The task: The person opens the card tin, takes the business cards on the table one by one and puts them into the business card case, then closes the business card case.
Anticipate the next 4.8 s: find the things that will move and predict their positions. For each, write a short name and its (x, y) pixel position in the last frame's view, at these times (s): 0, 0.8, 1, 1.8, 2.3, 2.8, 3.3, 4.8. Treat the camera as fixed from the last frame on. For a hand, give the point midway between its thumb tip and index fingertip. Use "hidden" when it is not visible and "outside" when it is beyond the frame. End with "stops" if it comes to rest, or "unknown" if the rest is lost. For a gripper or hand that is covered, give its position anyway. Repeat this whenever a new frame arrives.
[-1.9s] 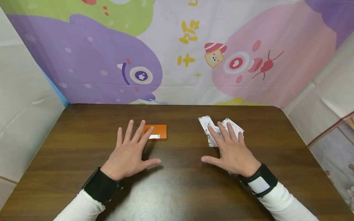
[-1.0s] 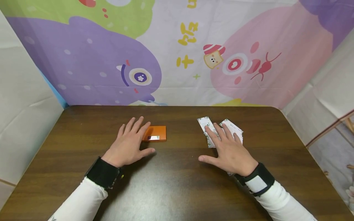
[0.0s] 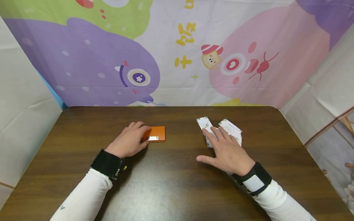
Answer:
orange business card case: (153, 134) (155, 136) (158, 137) (166, 145) (172, 150) (177, 154) (178, 156) (177, 157)
left hand: (149, 134) (151, 137) (153, 138) (161, 146) (165, 151) (169, 156) (171, 158) (169, 156)
right hand: (197, 142) (195, 142) (194, 142) (190, 146) (186, 149) (182, 152) stops

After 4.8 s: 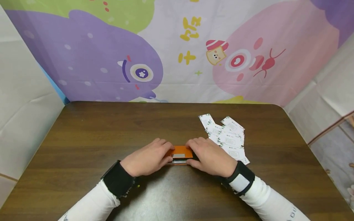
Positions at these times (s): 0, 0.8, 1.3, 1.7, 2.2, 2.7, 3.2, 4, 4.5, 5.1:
orange business card case: (179, 155) (177, 154) (177, 151) (177, 149) stops
left hand: (171, 153) (166, 143) (163, 139) (162, 139) (164, 141) (165, 141) (166, 144) (167, 145) stops
right hand: (184, 152) (186, 144) (186, 139) (186, 136) (186, 134) (186, 133) (186, 134) (200, 130) (220, 123) (233, 127)

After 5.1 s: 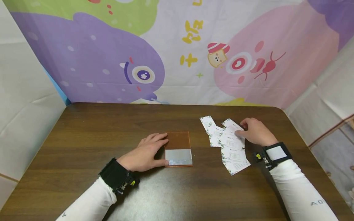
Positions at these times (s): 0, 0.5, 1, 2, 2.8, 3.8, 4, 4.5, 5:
white floral business card: (233, 128) (233, 128) (233, 126) (227, 122) (210, 124) (187, 133) (183, 136) (178, 142) (178, 145)
right hand: (234, 128) (233, 130) (236, 126) (232, 120) (216, 121) (194, 127) (189, 130) (184, 134) (183, 137)

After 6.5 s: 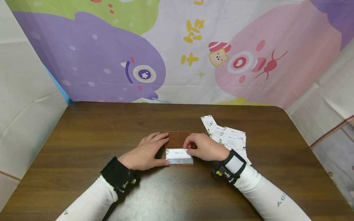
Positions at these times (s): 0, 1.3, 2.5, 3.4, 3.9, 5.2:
white floral business card: (232, 141) (232, 141) (232, 141) (233, 141) (233, 141) (225, 136)
right hand: (184, 148) (197, 141) (225, 136) (231, 140) (232, 140) (228, 131)

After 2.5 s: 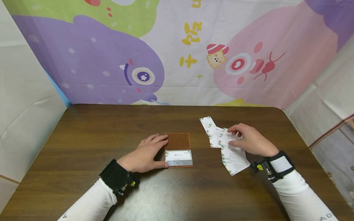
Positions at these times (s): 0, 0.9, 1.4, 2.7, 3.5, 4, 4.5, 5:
white floral business card: (232, 142) (232, 142) (233, 142) (224, 137) (207, 132) (196, 133) (186, 136) (180, 141)
right hand: (224, 137) (230, 141) (231, 141) (227, 132) (212, 126) (201, 126) (191, 129) (185, 133)

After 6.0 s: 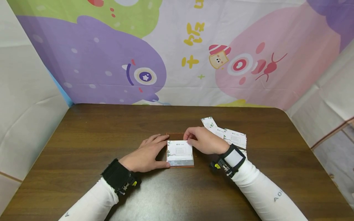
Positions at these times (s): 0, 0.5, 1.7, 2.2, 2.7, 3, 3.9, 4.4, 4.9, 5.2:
white floral business card: (180, 148) (180, 151) (180, 155) stops
right hand: (184, 139) (184, 142) (184, 148) (184, 149) (184, 149) (185, 148) (198, 141) (212, 137) (221, 135) (226, 134)

